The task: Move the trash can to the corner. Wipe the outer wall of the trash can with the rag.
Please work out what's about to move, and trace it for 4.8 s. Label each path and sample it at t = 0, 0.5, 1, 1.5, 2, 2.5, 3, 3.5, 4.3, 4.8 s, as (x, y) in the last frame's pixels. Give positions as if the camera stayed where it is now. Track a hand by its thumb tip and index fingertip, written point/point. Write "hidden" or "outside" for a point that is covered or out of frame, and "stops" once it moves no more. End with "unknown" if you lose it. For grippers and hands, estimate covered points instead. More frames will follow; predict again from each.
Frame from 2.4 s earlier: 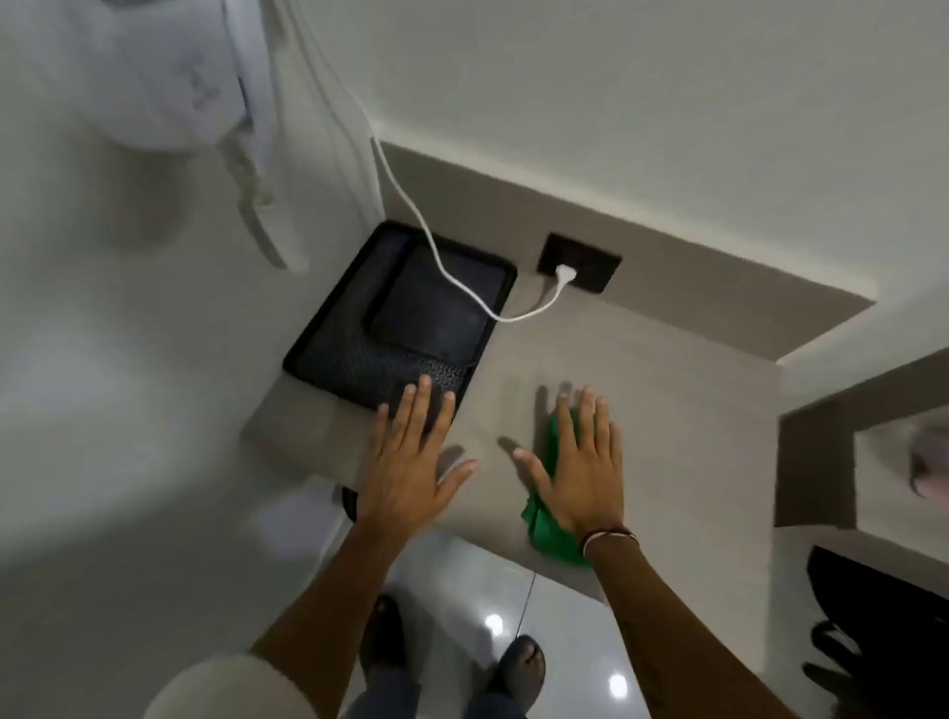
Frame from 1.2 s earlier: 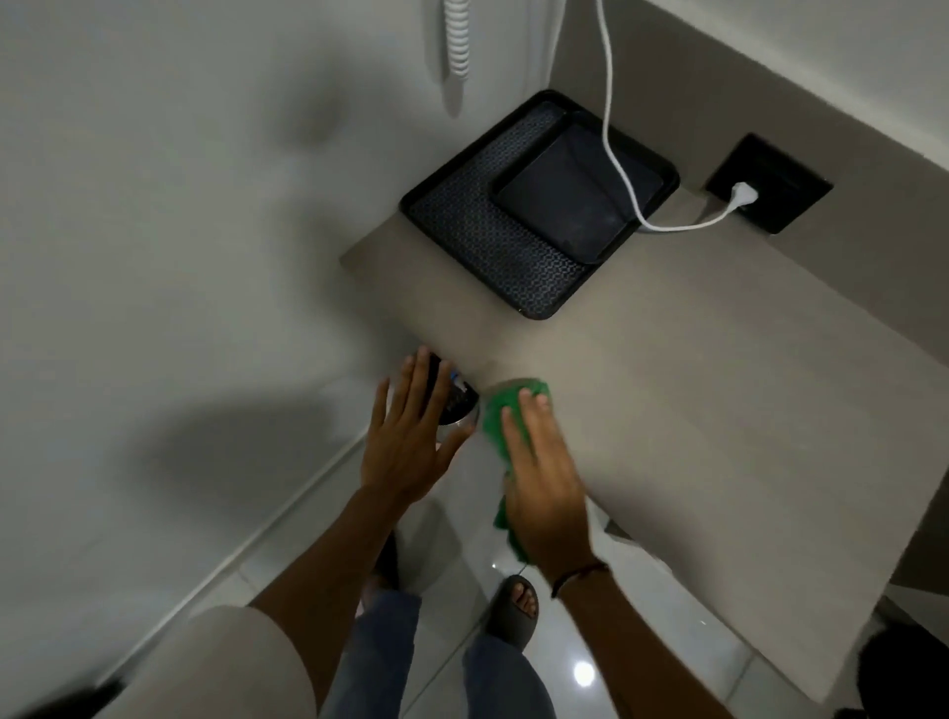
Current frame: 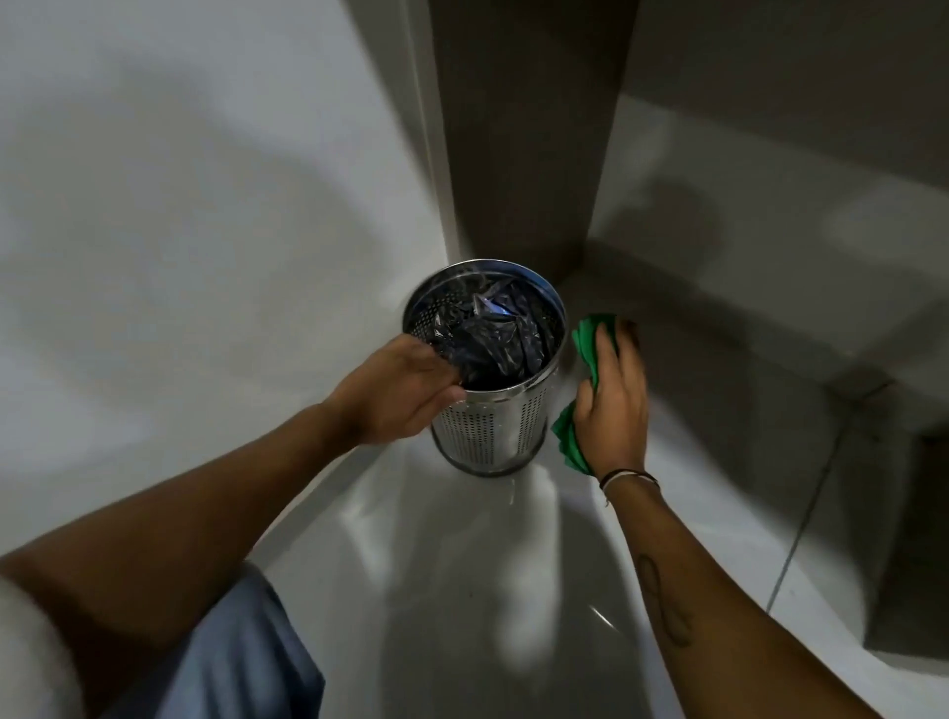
green rag: (584, 385) (589, 408) (532, 407) (494, 397) (477, 380) (491, 391) (456, 387) (470, 382) (470, 372) (509, 445)
perforated steel trash can: (486, 371) (472, 399) (473, 461) (466, 455) (486, 449) (480, 445) (488, 444) (492, 445) (486, 450) (477, 443)
left hand: (460, 380)/(441, 392) (447, 348)/(440, 376) (430, 332)/(412, 374) (441, 320)/(434, 366) (457, 305)/(432, 351) (437, 311)/(404, 360) (434, 303)/(415, 354) (434, 306)/(421, 358) (426, 312)/(407, 367) (485, 317)/(442, 348)
right hand: (597, 388)/(606, 330) (607, 397)/(629, 347) (543, 367)/(536, 330) (512, 372)/(526, 315) (478, 394)/(488, 328) (503, 385)/(519, 322) (469, 409)/(452, 352) (485, 386)/(485, 322) (481, 376)/(497, 313) (548, 420)/(562, 385)

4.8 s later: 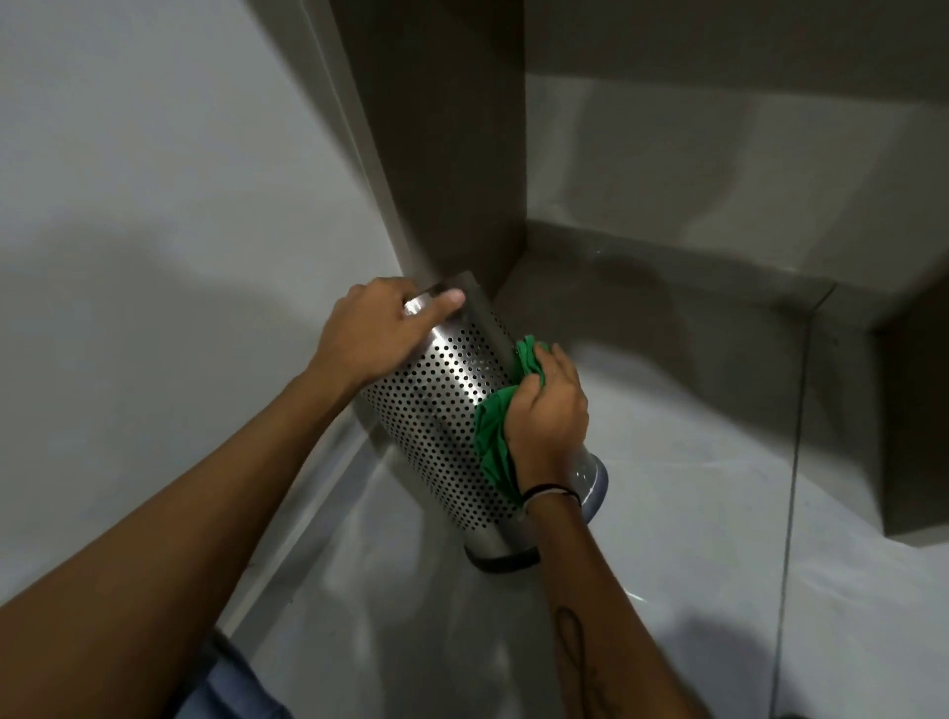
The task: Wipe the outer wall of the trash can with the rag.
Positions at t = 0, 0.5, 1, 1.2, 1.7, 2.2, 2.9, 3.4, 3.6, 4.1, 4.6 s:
green rag: (503, 420) (535, 451) (534, 446) (519, 412) (550, 452) (495, 364) (564, 458) (556, 480) (563, 470) (567, 451) (543, 460)
perforated steel trash can: (470, 420) (486, 394) (488, 394) (491, 397) (490, 396) (504, 398) (501, 402) (507, 402) (510, 401) (499, 400) (505, 380)
left hand: (449, 286)/(412, 332) (454, 286)/(422, 332) (453, 284)/(420, 328) (453, 284)/(423, 326) (452, 291)/(422, 334) (440, 287)/(402, 349) (449, 280)/(407, 344) (465, 277)/(423, 342) (463, 275)/(424, 339) (452, 272)/(416, 334) (461, 264)/(433, 328)
right hand: (536, 381)/(540, 347) (571, 433)/(582, 384) (568, 417)/(570, 373) (546, 385)/(542, 347) (549, 456)/(578, 407) (506, 359)/(518, 306) (602, 417)/(589, 402) (600, 440)/(590, 419) (609, 425)/(593, 410) (600, 406)/(585, 394) (531, 458)/(571, 430)

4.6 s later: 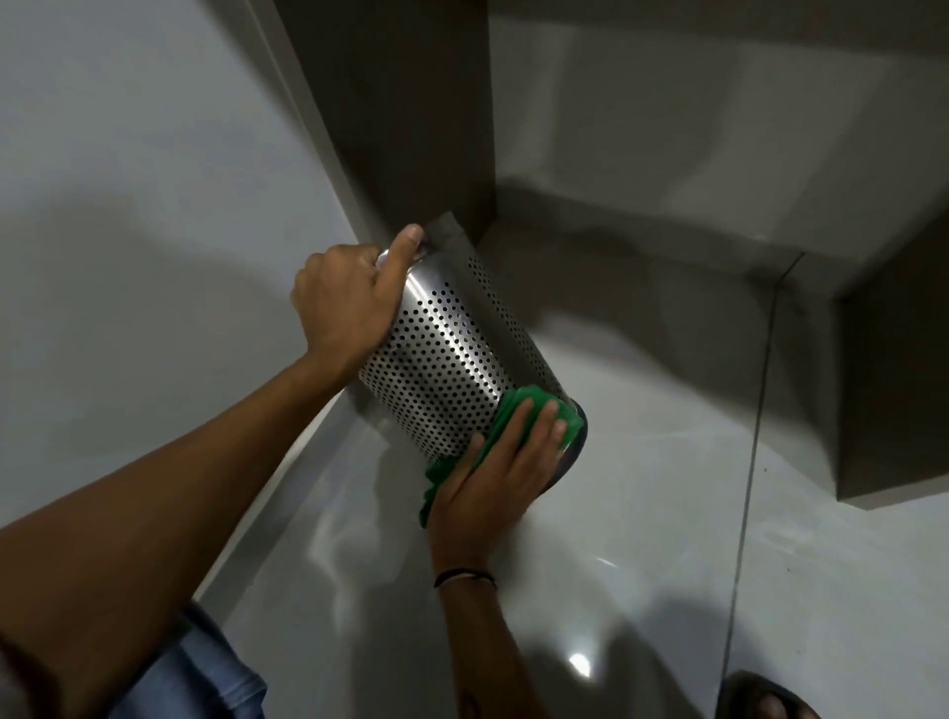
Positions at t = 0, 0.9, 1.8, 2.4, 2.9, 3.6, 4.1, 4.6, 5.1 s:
green rag: (501, 434) (479, 305) (490, 310) (458, 307) (463, 332) (530, 368) (522, 380) (540, 392) (501, 337)
perforated steel trash can: (460, 353) (470, 366) (458, 361) (472, 360) (468, 359) (453, 338) (465, 329) stops
left hand: (407, 226)/(381, 298) (395, 246)/(392, 319) (390, 242)/(389, 314) (408, 232)/(401, 303) (381, 229)/(382, 305) (392, 256)/(367, 321) (390, 244)/(393, 317) (384, 244)/(385, 317) (378, 242)/(376, 307)
right hand: (488, 433)/(531, 403) (507, 256)/(516, 218) (496, 299)/(518, 246) (460, 332)/(482, 259) (467, 368)/(480, 290) (552, 344)/(559, 302) (536, 382)/(567, 337) (517, 411)/(562, 358) (498, 374)/(523, 307)

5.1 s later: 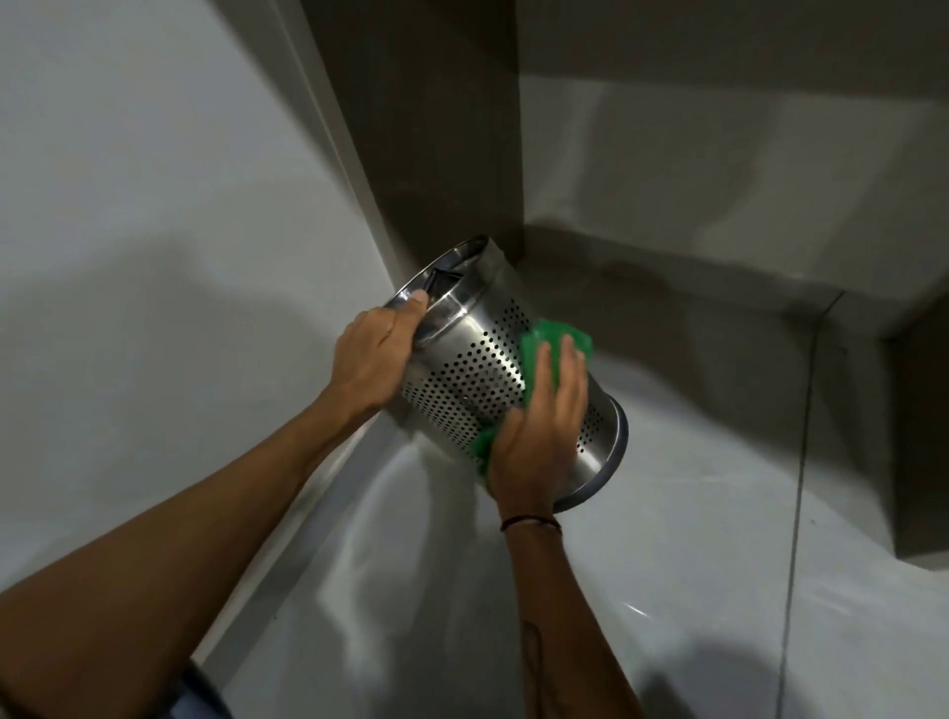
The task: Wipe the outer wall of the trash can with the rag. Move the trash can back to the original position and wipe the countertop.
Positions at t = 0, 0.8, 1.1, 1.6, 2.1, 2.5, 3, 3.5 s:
green rag: (531, 378) (604, 430) (555, 494) (611, 443) (567, 457) (562, 402) (546, 290) hidden
perforated steel trash can: (501, 374) (491, 394) (501, 379) (502, 398) (495, 379) (456, 362) (434, 279) (434, 279)
left hand: (413, 287)/(409, 349) (461, 351)/(418, 386) (481, 340)/(445, 377) (472, 353)/(441, 387) (493, 322)/(457, 362) (498, 385)/(448, 393) (419, 263)/(375, 229) unknown
right hand: (527, 415)/(553, 348) (599, 390)/(572, 382) (556, 495)/(595, 464) (601, 395)/(575, 391) (604, 424)/(603, 391) (611, 356)/(605, 335) (581, 277)/(550, 206) unknown

